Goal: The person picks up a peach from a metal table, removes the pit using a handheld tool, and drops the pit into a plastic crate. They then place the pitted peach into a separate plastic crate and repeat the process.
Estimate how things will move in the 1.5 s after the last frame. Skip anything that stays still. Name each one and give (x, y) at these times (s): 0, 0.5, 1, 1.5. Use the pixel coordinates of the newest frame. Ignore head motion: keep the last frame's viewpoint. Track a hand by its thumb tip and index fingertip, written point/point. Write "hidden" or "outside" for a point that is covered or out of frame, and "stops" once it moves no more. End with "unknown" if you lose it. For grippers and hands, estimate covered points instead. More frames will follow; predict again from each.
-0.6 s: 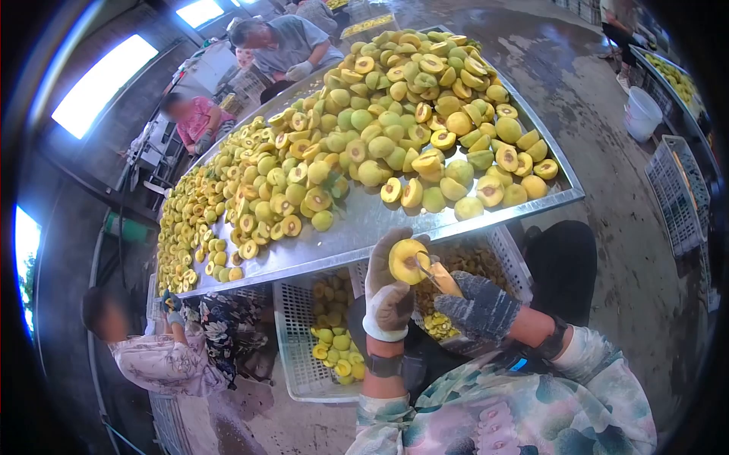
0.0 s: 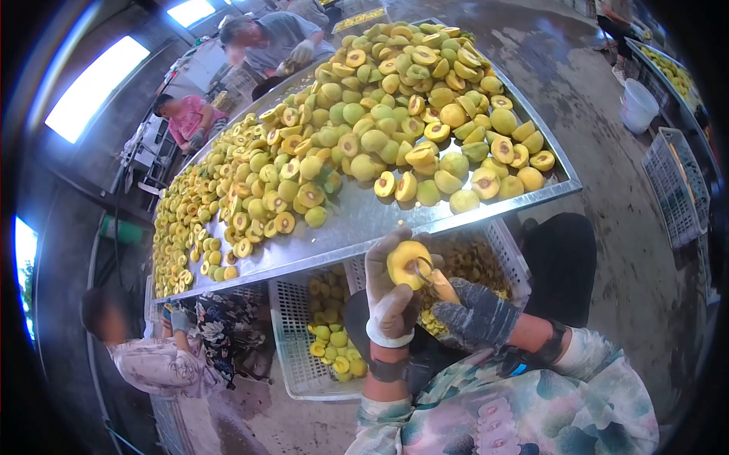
yellow peach half: (409, 264) (413, 262) (411, 276) (414, 288)
pitting tool with wooden handle: (441, 284) (442, 284) (436, 293) (447, 306)
left hand: (411, 287)/(398, 237) (392, 276)/(399, 239) (372, 295)/(404, 249) (403, 302)/(412, 268)
right hand: (437, 315)/(429, 300) (435, 321)/(428, 304) (436, 321)/(436, 300) (456, 343)/(441, 318)

